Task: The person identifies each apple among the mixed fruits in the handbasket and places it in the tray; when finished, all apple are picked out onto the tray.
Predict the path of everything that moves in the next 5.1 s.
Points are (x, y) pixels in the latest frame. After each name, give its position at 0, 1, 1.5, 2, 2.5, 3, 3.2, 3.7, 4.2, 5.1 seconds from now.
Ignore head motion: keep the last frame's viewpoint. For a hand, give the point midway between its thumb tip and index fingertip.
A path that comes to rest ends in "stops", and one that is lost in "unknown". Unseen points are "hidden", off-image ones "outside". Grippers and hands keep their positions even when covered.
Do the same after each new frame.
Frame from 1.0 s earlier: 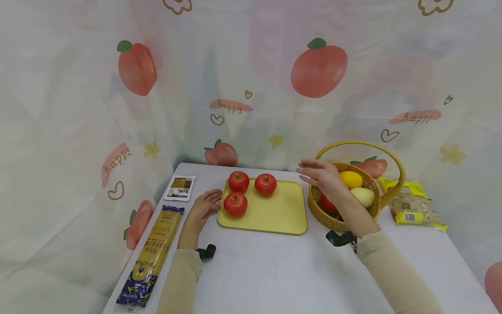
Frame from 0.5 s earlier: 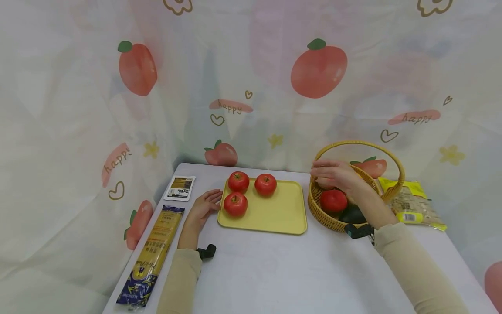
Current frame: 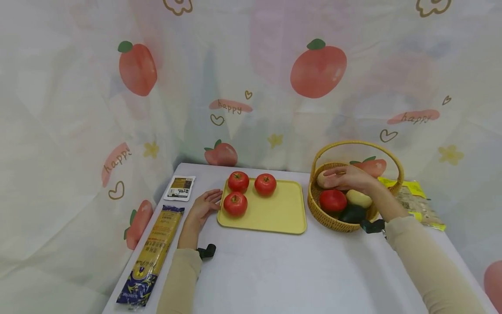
red apple: (333, 201) (333, 199) (334, 196) (330, 196) (330, 191) (329, 186) (331, 185) (324, 184) (307, 191) (283, 199)
right hand: (332, 179) (334, 191) (333, 185) (332, 182) (339, 176) (340, 172) (343, 170) (338, 171) (321, 177) (297, 185)

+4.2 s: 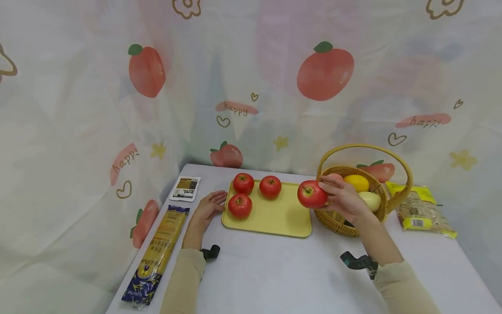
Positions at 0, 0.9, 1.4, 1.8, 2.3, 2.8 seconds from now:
red apple: (312, 194) (288, 202) (280, 205) (273, 206) (268, 207) (264, 208)
right hand: (326, 181) (302, 188) (294, 191) (288, 193) (282, 195) (280, 196)

